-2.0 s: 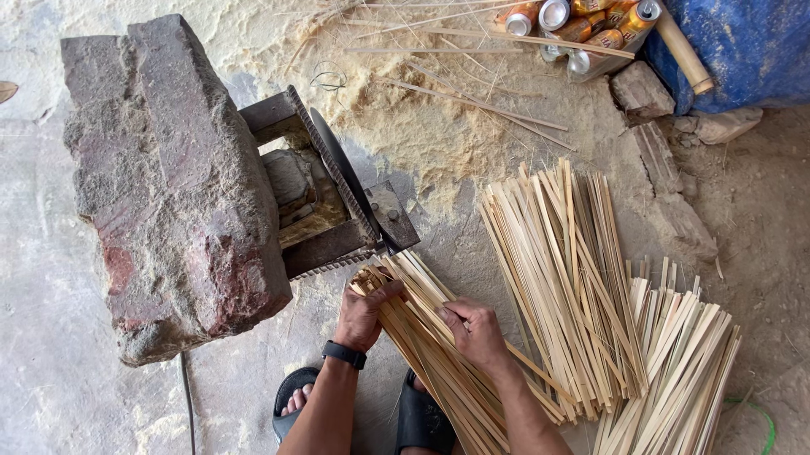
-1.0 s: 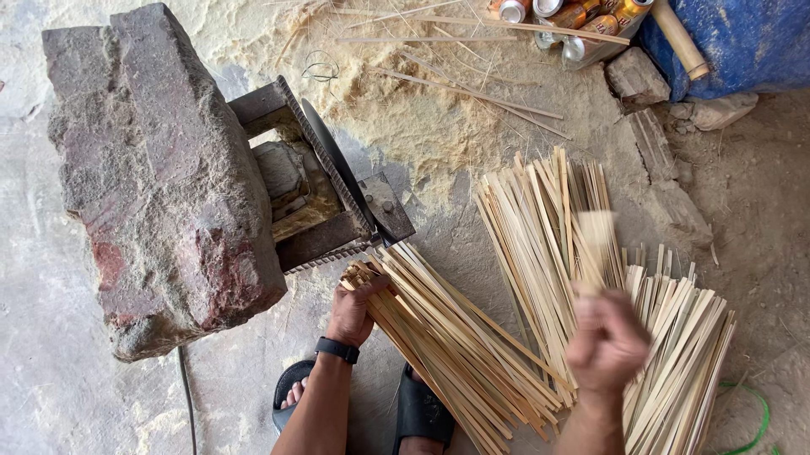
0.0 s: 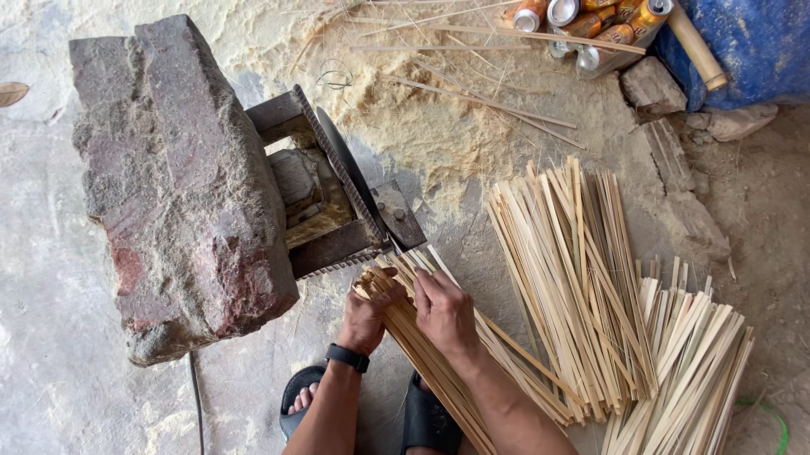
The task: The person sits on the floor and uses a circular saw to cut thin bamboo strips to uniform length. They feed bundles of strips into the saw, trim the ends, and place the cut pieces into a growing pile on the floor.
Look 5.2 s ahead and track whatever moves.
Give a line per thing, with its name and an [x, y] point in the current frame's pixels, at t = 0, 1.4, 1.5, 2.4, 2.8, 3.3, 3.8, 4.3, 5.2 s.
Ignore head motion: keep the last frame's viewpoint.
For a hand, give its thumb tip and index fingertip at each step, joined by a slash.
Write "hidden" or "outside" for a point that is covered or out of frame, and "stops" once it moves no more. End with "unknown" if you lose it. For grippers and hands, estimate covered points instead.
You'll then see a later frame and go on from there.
right hand: [417, 282]/[416, 270] [415, 281]/[415, 287] [431, 296]/[435, 295] [435, 295]/[436, 289] [422, 283]/[420, 276] [435, 298]/[431, 295] [407, 267]/[406, 267] [440, 317]/[443, 304] [429, 318]/[427, 309]

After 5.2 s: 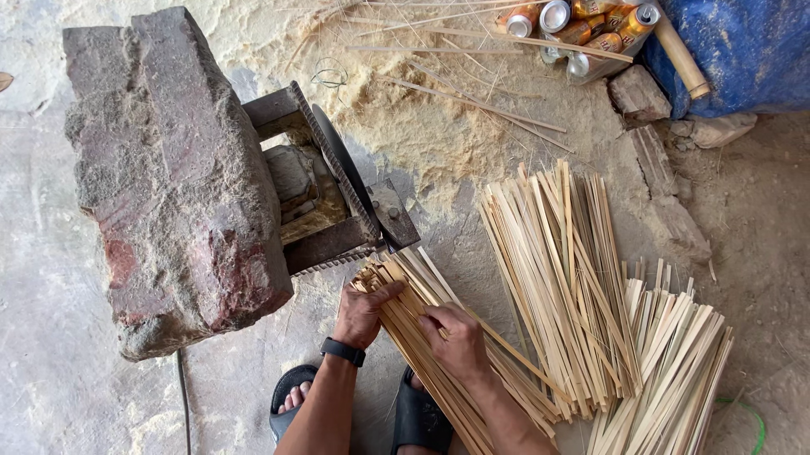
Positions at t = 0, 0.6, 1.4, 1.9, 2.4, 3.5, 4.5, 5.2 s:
right hand: [425, 316]/[423, 308] [415, 278]/[413, 285] [420, 281]/[418, 277] [436, 313]/[438, 299] [406, 270]/[406, 265] [409, 270]/[409, 264] [431, 300]/[440, 289] [414, 279]/[412, 276]

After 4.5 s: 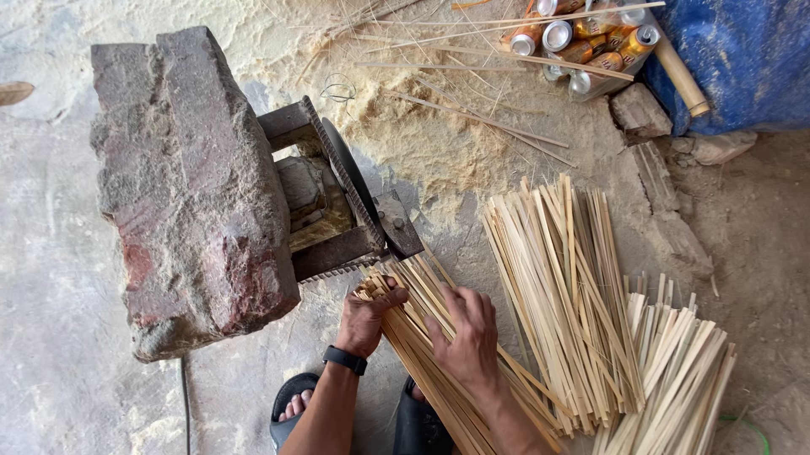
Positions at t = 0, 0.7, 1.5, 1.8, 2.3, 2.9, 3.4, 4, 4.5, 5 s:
bundle of thin bamboo strips: [420, 360] [423, 360] [413, 267] [429, 295] [402, 367] [409, 377] [415, 373] [412, 363] stops
single thin bamboo strip: hidden hidden [510, 235] [472, 282] [420, 314] [423, 319] hidden hidden hidden hidden
single thin bamboo strip: hidden hidden hidden hidden [480, 308] [480, 308] [490, 321] [432, 308] hidden hidden
left hand: [400, 295]/[395, 287] [398, 295]/[397, 292] [403, 170]/[401, 181] [393, 187]/[389, 197] [363, 287]/[364, 280] [387, 309]/[390, 297] [390, 308]/[395, 294] [391, 302]/[394, 292] [398, 301]/[398, 294] [397, 295]/[397, 291]
right hand: [432, 309]/[441, 298] [416, 288]/[414, 286] [508, 236]/[505, 219] [474, 245]/[466, 239] [411, 304]/[409, 301] [406, 289]/[406, 290] [482, 310]/[489, 303] [425, 309]/[421, 309] [428, 332]/[431, 319] [430, 315]/[426, 310]

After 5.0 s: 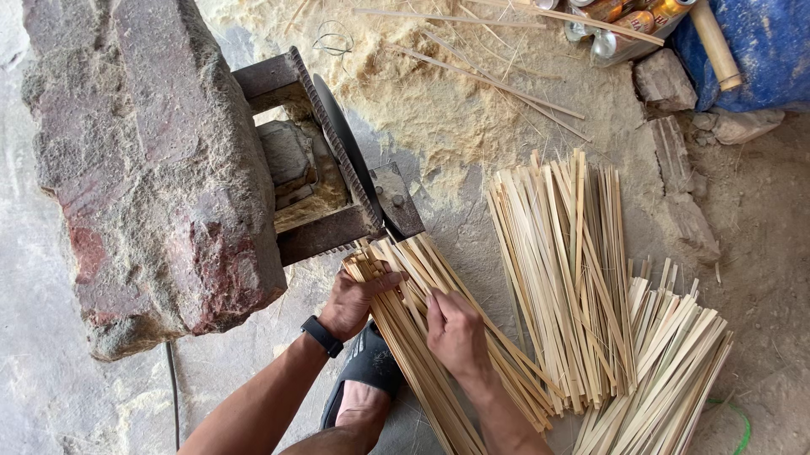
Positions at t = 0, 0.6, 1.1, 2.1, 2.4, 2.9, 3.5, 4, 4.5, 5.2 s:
right hand: [430, 299]/[427, 292] [428, 304]/[441, 287] [411, 271]/[412, 260] [414, 277]/[416, 298] [398, 254]/[399, 267] [422, 288]/[422, 279] [426, 318]/[435, 294] [420, 281]/[419, 272] [428, 321]/[431, 306] [413, 270]/[413, 263]

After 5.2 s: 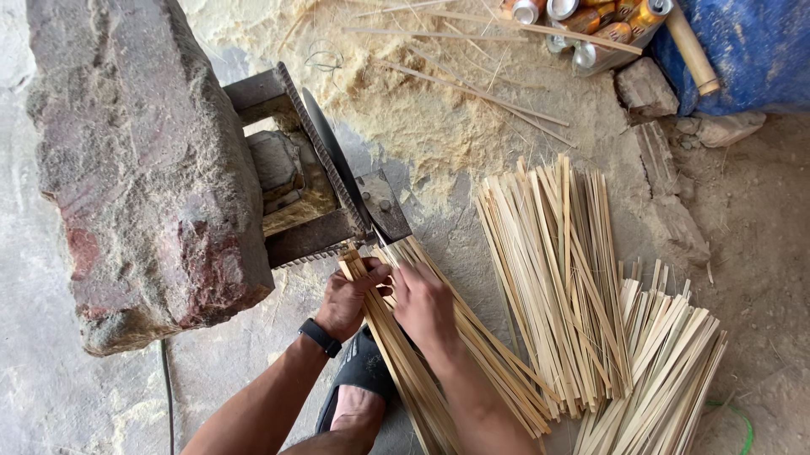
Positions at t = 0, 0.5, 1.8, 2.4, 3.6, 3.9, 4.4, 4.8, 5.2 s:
single thin bamboo strip: hidden [441, 323] [427, 305] hidden hidden hidden hidden hidden hidden
right hand: [401, 272]/[401, 266] [434, 309]/[425, 304] [426, 306]/[420, 301] [396, 267]/[394, 256] [412, 305]/[423, 288] [407, 314]/[403, 309] [414, 297]/[416, 296] [394, 263]/[395, 265] [411, 300]/[411, 291]

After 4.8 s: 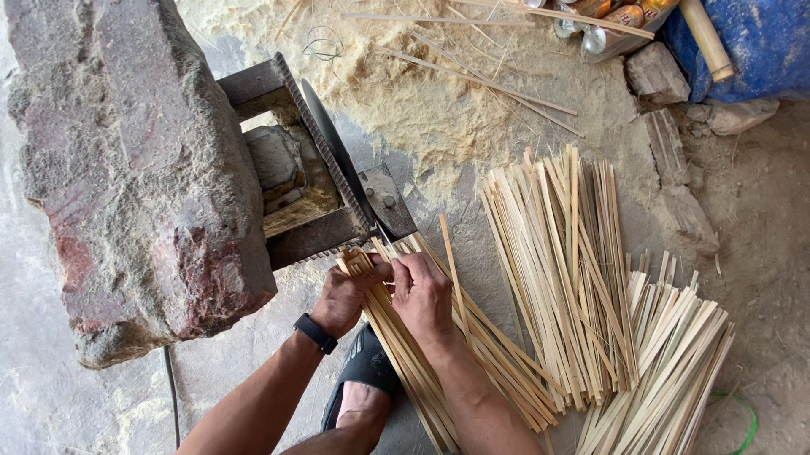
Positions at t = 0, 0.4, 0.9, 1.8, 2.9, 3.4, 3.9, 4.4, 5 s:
single thin bamboo strip: hidden hidden hidden hidden [432, 303] [419, 288] hidden hidden hidden
left hand: [384, 270]/[384, 265] [395, 273]/[400, 268] [388, 271]/[386, 269] [395, 282]/[388, 281] [385, 272]/[385, 272] [382, 273]/[383, 267] [389, 274]/[392, 266] [385, 277]/[389, 271] [377, 288]/[379, 282]
right hand: [399, 263]/[401, 265] [418, 300]/[418, 291] [407, 274]/[407, 266] [426, 304]/[436, 287] [427, 300]/[422, 297] [404, 264]/[401, 259] [416, 316]/[411, 311] [400, 263]/[399, 253] [427, 316]/[428, 299]

